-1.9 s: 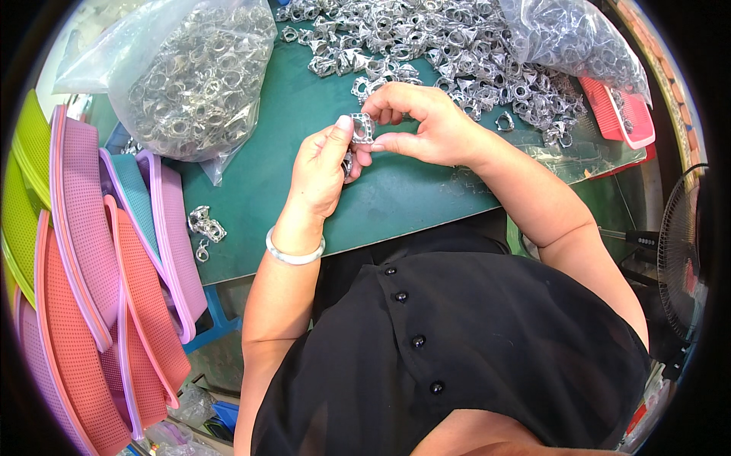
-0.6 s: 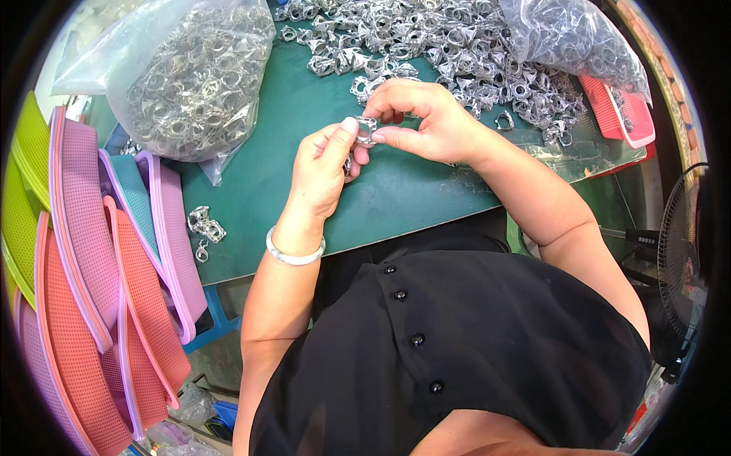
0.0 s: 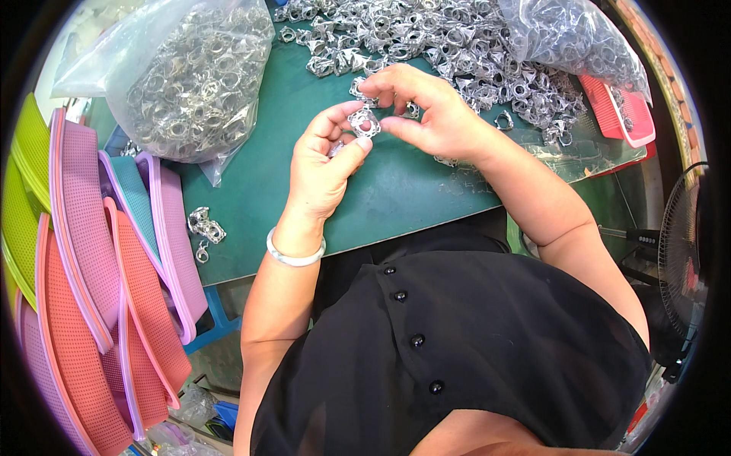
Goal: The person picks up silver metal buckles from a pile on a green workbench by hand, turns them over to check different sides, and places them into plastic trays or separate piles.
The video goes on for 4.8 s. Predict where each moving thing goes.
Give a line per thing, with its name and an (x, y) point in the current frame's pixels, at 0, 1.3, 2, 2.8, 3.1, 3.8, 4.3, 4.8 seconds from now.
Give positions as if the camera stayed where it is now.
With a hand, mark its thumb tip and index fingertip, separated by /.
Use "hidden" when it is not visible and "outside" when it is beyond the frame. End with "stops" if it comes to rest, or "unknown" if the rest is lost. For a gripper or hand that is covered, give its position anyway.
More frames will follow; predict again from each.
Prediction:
right hand: (391, 120)/(366, 89) (388, 115)/(384, 115) (383, 124)/(375, 125) (384, 135)/(364, 117) (384, 136)/(363, 119) (387, 134)/(366, 116) (390, 127)/(364, 99) (392, 114)/(373, 94)

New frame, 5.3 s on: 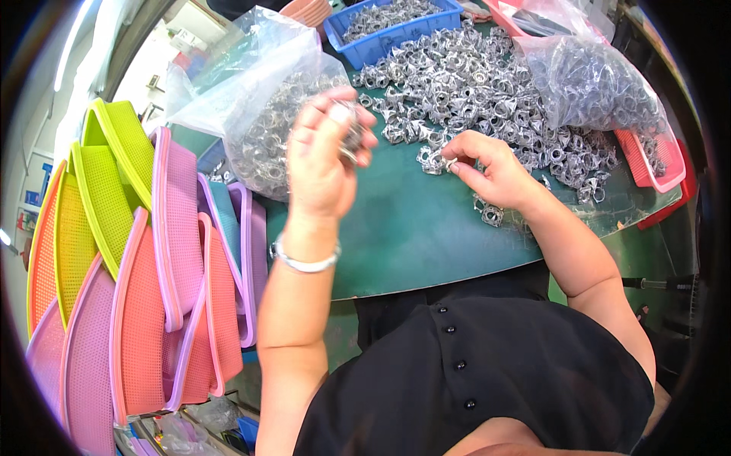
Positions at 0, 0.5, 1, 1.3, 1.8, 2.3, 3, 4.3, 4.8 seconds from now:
silver metal buckle: hidden (501, 197) (493, 188) (455, 185) (426, 162) (430, 174) hidden hidden hidden
left hand: (340, 108)/(349, 91) (302, 39)/(285, 16) (485, 216)/(498, 195) (446, 201)/(457, 186) (437, 176)/(417, 150) (438, 187)/(411, 143) (415, 172)/(399, 144) (434, 186)/(424, 151) (425, 175)/(421, 151)
right hand: (458, 166)/(450, 156) (472, 133)/(464, 120) (471, 122)/(465, 108) (463, 135)/(456, 123) (453, 171)/(439, 153) (443, 185)/(431, 158) (386, 26)/(397, 24) (447, 161)/(443, 158) (441, 158)/(431, 159)

